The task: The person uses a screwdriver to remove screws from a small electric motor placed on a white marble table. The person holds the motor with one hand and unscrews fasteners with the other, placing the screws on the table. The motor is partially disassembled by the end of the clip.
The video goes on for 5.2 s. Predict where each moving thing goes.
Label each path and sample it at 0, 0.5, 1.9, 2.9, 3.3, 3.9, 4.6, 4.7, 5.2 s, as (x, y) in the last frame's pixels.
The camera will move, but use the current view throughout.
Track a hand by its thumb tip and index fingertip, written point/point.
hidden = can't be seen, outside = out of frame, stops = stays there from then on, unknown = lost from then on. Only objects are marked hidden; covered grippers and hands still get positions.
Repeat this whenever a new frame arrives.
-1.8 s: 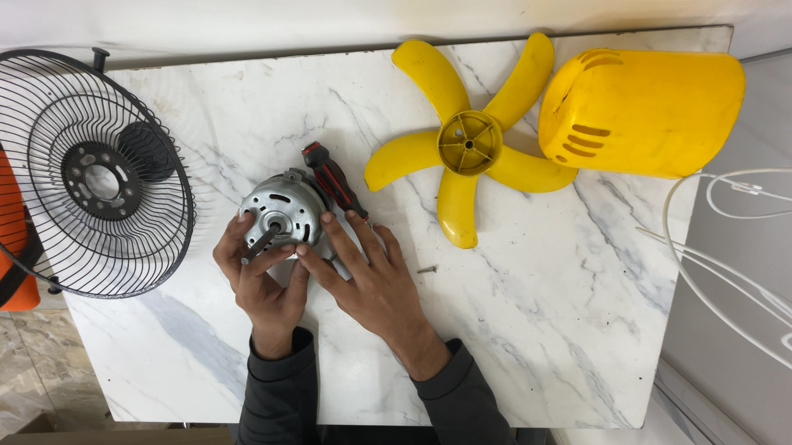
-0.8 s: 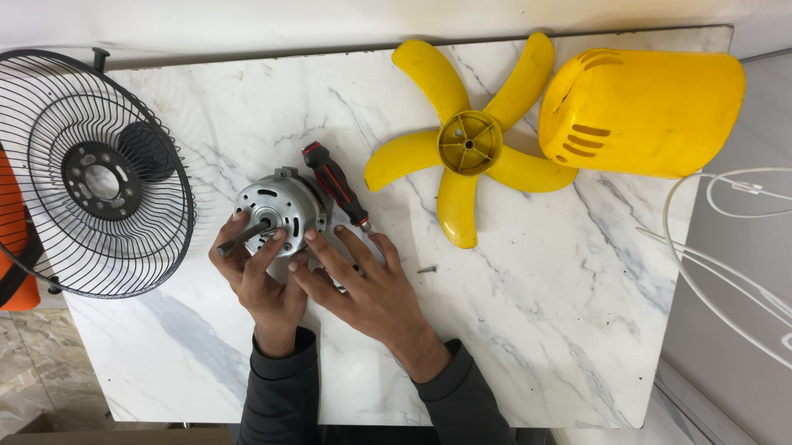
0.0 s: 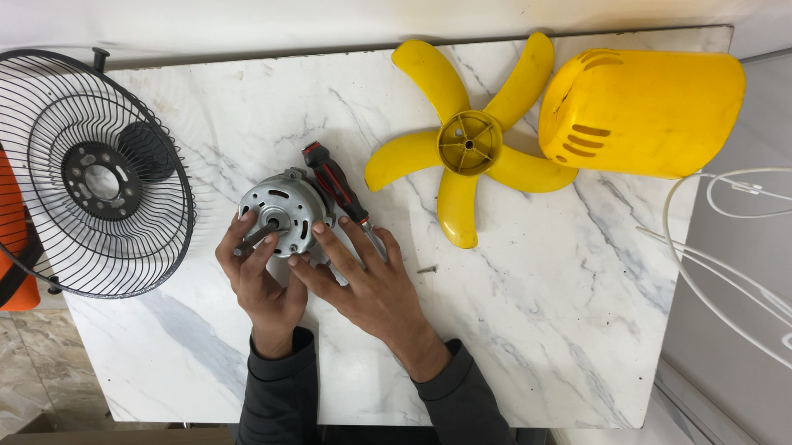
left hand: (299, 249)/(276, 235) (302, 248)/(279, 250) (306, 248)/(289, 247) (310, 249)/(278, 253) (306, 248)/(275, 258) (310, 248)/(289, 241) (306, 247)/(292, 241) stops
right hand: (311, 277)/(291, 258) (313, 274)/(295, 256) (315, 271)/(295, 256) (327, 259)/(303, 247) (315, 269)/(293, 255) (330, 259)/(318, 234) (320, 266)/(298, 253) (328, 259)/(306, 244) (329, 260)/(303, 246)

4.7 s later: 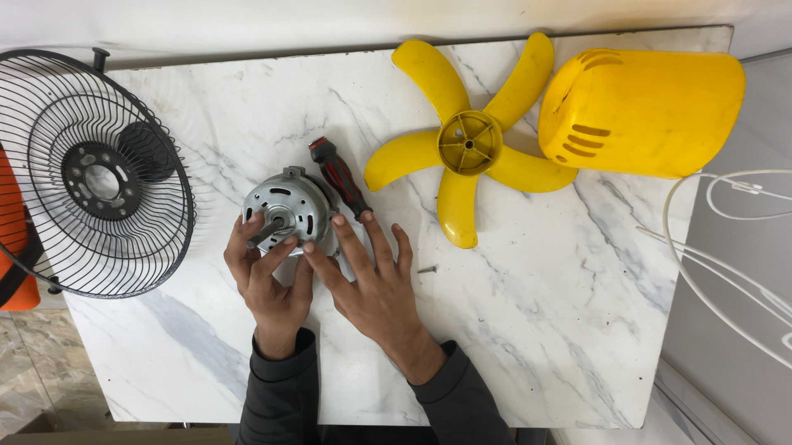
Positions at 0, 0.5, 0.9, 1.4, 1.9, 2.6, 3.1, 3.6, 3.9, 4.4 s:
left hand: (312, 249)/(295, 243) (310, 247)/(296, 243) (311, 247)/(297, 240) (309, 247)/(298, 242) (304, 254)/(291, 247) (294, 253)/(288, 250) (295, 251)/(289, 252) (290, 254)/(281, 254) (294, 254)/(287, 250) (288, 252)/(273, 252)
right hand: (328, 259)/(306, 243) (330, 260)/(303, 246) (327, 259)/(303, 247) (325, 264)/(301, 249) (330, 263)/(316, 245) (362, 240)/(358, 228) (370, 241)/(361, 223) (373, 246)/(356, 216) (372, 248)/(355, 214) (364, 248)/(364, 226)

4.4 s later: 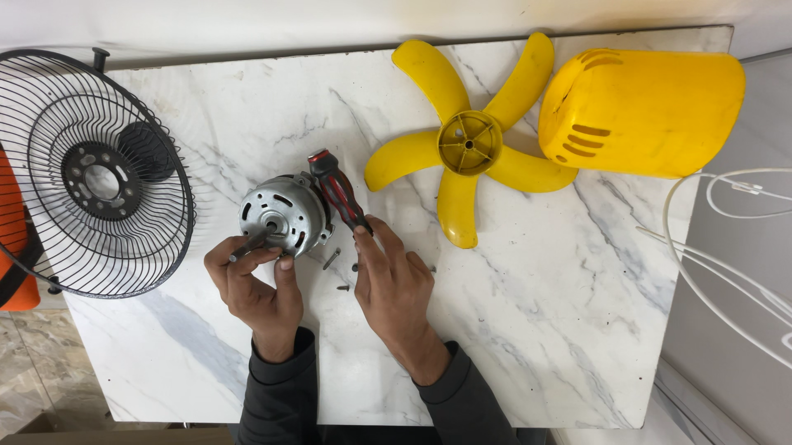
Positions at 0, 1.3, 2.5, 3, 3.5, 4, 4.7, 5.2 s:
red and black screwdriver: (345, 203) (342, 230) (344, 201) (351, 197) stops
left hand: (288, 253)/(273, 252) (284, 255)/(281, 250) (285, 256)/(280, 251) (287, 256)/(280, 253) (274, 261)/(284, 253) (282, 257)/(283, 250) (287, 256)/(283, 254) (274, 259)/(277, 254)
right hand: (365, 248)/(365, 227) (366, 266)/(363, 238) (353, 242)/(361, 223) (321, 269)/(313, 254) (305, 276)/(299, 255) stops

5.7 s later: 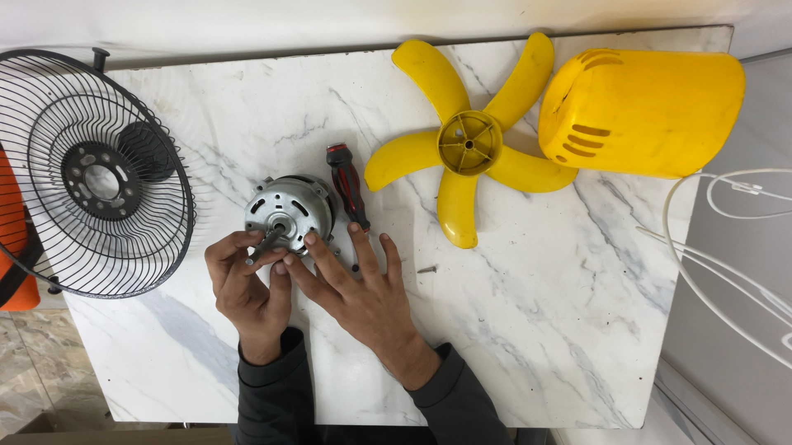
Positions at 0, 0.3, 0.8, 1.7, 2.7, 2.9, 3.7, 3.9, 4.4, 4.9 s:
small metal screw: hidden hidden hidden hidden hidden hidden (287, 259) (289, 260) (279, 261) (305, 288)
left hand: (281, 258)/(282, 250) (285, 256)/(281, 253) (282, 254)/(278, 251) (288, 257)/(279, 255) (294, 259)/(287, 253) (296, 258)/(281, 254) (294, 252)/(273, 258) (296, 252)/(279, 255) (286, 258)/(262, 252) (310, 287)/(274, 282)
right hand: (303, 276)/(291, 255) (307, 278)/(294, 254) (307, 278)/(293, 255) (310, 277)/(295, 255) (314, 275)/(298, 255) (321, 271)/(302, 253) (327, 268)/(303, 252) (325, 269)/(306, 250) (323, 272)/(309, 251) (320, 289)/(316, 281)

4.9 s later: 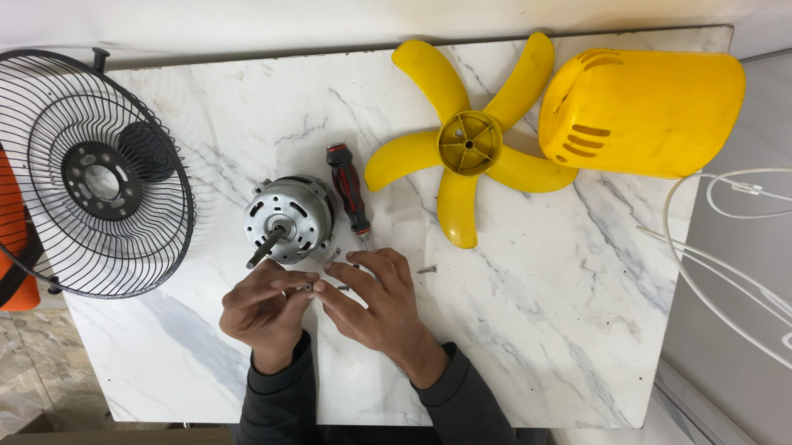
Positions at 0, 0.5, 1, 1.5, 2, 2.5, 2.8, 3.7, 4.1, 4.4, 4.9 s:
small metal screw: (306, 288) hidden hidden hidden hidden hidden hidden (376, 235) stops
left hand: (311, 287)/(274, 282) (305, 271)/(236, 269) (295, 247)/(259, 217) (280, 231)/(264, 227) (279, 236)/(265, 239) (283, 241)/(273, 228) (323, 246)/(275, 240) (290, 246)/(290, 237) (309, 256)/(293, 234) (331, 246)/(271, 230) (308, 250)/(237, 204)
right hand: (321, 289)/(317, 281) (361, 246)/(362, 240) (382, 242)/(378, 219) (361, 242)/(359, 221) (352, 247)/(353, 227) (351, 251)/(351, 233) (351, 253)/(349, 234) (317, 274)/(301, 252) (320, 275)/(312, 256) (334, 263)/(332, 253) (371, 248)/(361, 228)

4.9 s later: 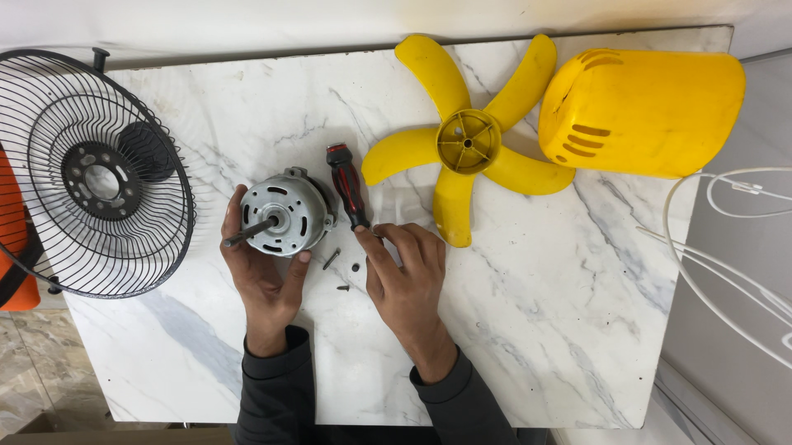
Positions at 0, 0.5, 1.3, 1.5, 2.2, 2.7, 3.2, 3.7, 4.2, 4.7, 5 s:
silver electric motor: (286, 214) (285, 214) (285, 214) (287, 214) (288, 213) (294, 208) (304, 205) (303, 208) (301, 202) stops
red and black screwdriver: (351, 195) (351, 195) (355, 202) (357, 217) (395, 236) (406, 254) (388, 297) (380, 327) (381, 325) (365, 326) (374, 322)
left hand: (308, 250)/(237, 204) (263, 241)/(239, 210) (252, 243)/(241, 224) (258, 240)/(245, 218) (271, 242)/(244, 211) (287, 241)/(251, 208) (305, 247)/(266, 216) (286, 241)/(276, 243) (305, 244)/(285, 236) (336, 244)/(258, 229) (343, 227)/(256, 203)
right hand: (370, 248)/(361, 228) (368, 241)/(365, 225) (358, 243)/(370, 233) (361, 259)/(380, 233) (369, 274)/(386, 233) (378, 280)/(405, 225) (352, 304)/(381, 257) (343, 310)/(373, 288) (340, 314)/(370, 285) (338, 303)/(357, 284) (342, 297)/(365, 279)

